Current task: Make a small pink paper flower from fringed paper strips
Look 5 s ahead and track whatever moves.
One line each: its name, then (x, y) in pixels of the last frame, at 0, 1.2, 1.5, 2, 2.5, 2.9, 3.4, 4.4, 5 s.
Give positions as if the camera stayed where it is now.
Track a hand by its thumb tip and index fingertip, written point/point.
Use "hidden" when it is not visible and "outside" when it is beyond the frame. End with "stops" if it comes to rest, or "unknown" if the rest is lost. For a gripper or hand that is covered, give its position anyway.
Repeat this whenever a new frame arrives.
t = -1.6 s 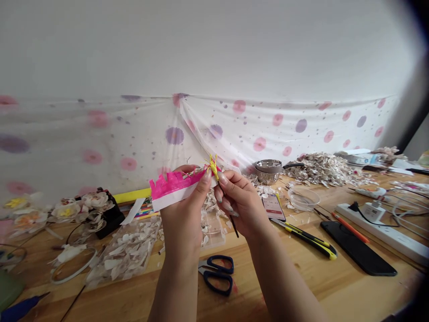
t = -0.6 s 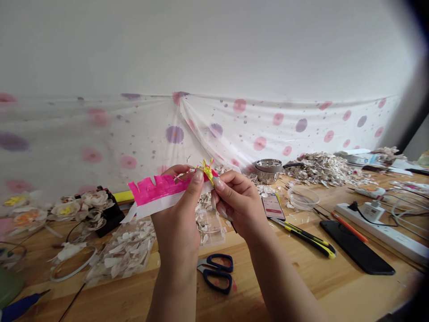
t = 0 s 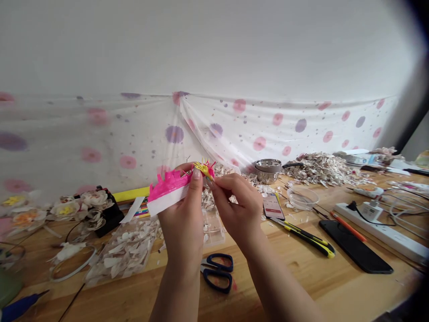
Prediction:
pink and white fringed paper strip: (172, 190) (178, 191) (183, 193) (200, 173) (216, 177) (224, 179) (212, 178) (213, 175) (209, 175)
wire stem with yellow paper stamen: (208, 174) (211, 176) (216, 177) (224, 167) (231, 162) (231, 161) (220, 164) (220, 165) (216, 164)
left hand: (199, 169)/(193, 166) (219, 176)/(207, 163) (224, 180)/(215, 167) (210, 171)/(210, 169) (226, 180)/(223, 176) (229, 188)/(231, 180) (220, 183)/(222, 180) (221, 176)/(203, 161) (220, 175)/(202, 159)
right hand: (214, 184)/(211, 189) (237, 174)/(216, 190) (223, 189)/(218, 195) (227, 172)/(223, 179) (234, 171)/(231, 168) (238, 173)/(235, 162) (229, 176)/(221, 165) (231, 176)/(221, 167) (224, 178)/(224, 165)

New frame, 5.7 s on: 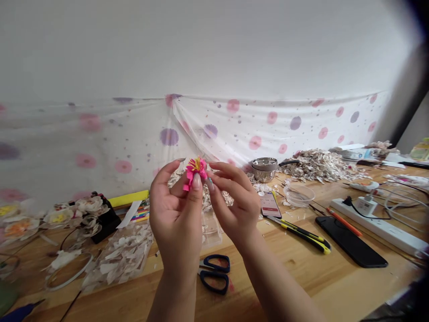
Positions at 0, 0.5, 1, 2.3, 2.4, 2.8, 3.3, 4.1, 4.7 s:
pink and white fringed paper strip: (192, 174) (192, 177) (192, 174) (202, 175) (205, 176) (202, 175) (208, 176) (209, 176) (211, 175)
wire stem with yellow paper stamen: (197, 167) (196, 168) (201, 170) (206, 170) (208, 170) (202, 169) (206, 175) (215, 175) (215, 175)
left hand: (201, 177)/(180, 162) (197, 179)/(180, 165) (198, 175)/(189, 166) (208, 181)/(198, 161) (213, 182)/(200, 162) (213, 180)/(198, 162) (207, 180)/(200, 164) (183, 183)/(195, 158) (207, 187)/(200, 163)
right hand: (212, 185)/(203, 177) (203, 190)/(196, 181) (204, 186)/(201, 182) (210, 182)/(212, 179) (212, 183)/(214, 181) (211, 184)/(208, 180) (210, 186)/(206, 181) (206, 182)/(210, 177) (212, 180)/(218, 178)

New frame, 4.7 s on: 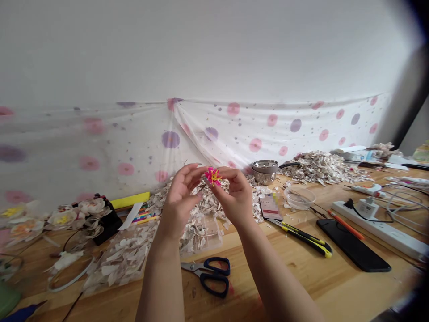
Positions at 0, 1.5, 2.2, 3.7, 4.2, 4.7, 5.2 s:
pink and white fringed paper strip: (211, 177) (213, 190) (217, 179) (211, 182) (210, 182) (235, 169) (218, 184)
wire stem with yellow paper stamen: (214, 177) (213, 192) (211, 187) (199, 190) (197, 188) (202, 196) (221, 222)
left hand: (207, 189)/(200, 165) (207, 201)/(205, 191) (209, 192)/(210, 194) (202, 194)/(195, 198) (198, 193)/(191, 198) (198, 200)/(194, 202) unknown
right hand: (211, 183)/(217, 180) (210, 195)/(212, 193) (213, 188)/(212, 176) (207, 189)/(209, 183) (207, 189)/(212, 190) (239, 171)/(237, 169) (225, 189)/(229, 183)

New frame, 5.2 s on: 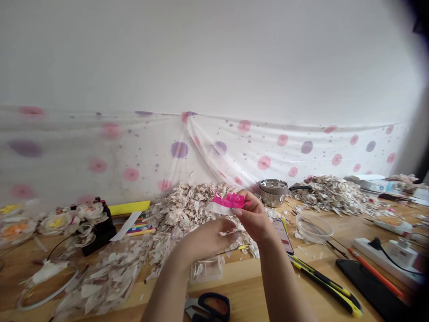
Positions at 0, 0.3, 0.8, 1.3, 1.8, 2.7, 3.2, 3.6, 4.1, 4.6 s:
pink and white fringed paper strip: (227, 204) (229, 201) (219, 204) (223, 210) (224, 215) (222, 219) (213, 214) (214, 217) (211, 217) (207, 218)
right hand: (234, 211)/(238, 204) (228, 213)/(236, 207) (241, 206)/(230, 208) (229, 200)/(228, 209) (230, 199)/(233, 212) (227, 200)/(233, 219) (219, 211)/(223, 215) (216, 214)/(222, 211) (215, 211)/(216, 209) (209, 219)/(212, 219)

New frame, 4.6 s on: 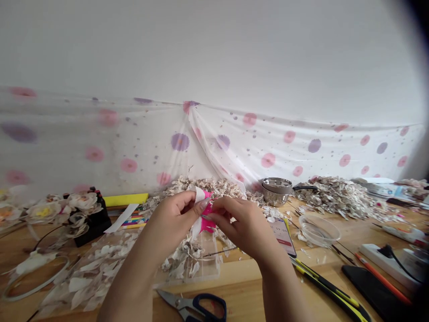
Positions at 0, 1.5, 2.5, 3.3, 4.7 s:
pink and white fringed paper strip: (205, 216) (204, 216) (211, 227) (215, 227) (230, 235)
left hand: (210, 202)/(205, 211) (210, 200)/(207, 207) (221, 205)/(222, 199) (224, 209)/(224, 203) (239, 213)/(244, 207)
right hand: (208, 216)/(211, 216) (218, 209)/(212, 212) (218, 223)/(218, 203) (224, 219)/(223, 209) (242, 221)/(232, 206)

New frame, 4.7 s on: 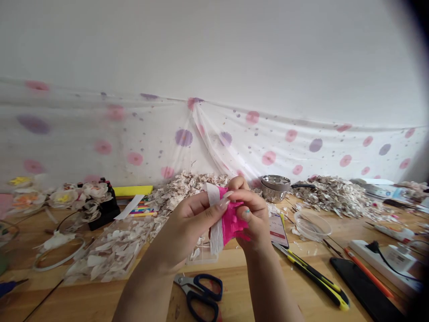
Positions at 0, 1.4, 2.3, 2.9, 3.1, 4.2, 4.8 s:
pink and white fringed paper strip: (227, 220) (233, 224) (233, 218) (238, 224) (237, 227) (228, 215) (240, 235)
left hand: (236, 203)/(240, 199) (238, 206)/(243, 201) (235, 199)/(241, 190) (243, 207)/(248, 201) (243, 211)/(248, 209) (230, 197)/(233, 193) (248, 218)/(254, 211)
right hand: (238, 210)/(230, 197) (247, 204)/(239, 210) (244, 194)/(234, 198) (248, 204)/(242, 207) (252, 212)/(247, 214) (250, 184)/(244, 183) (256, 216)/(244, 212)

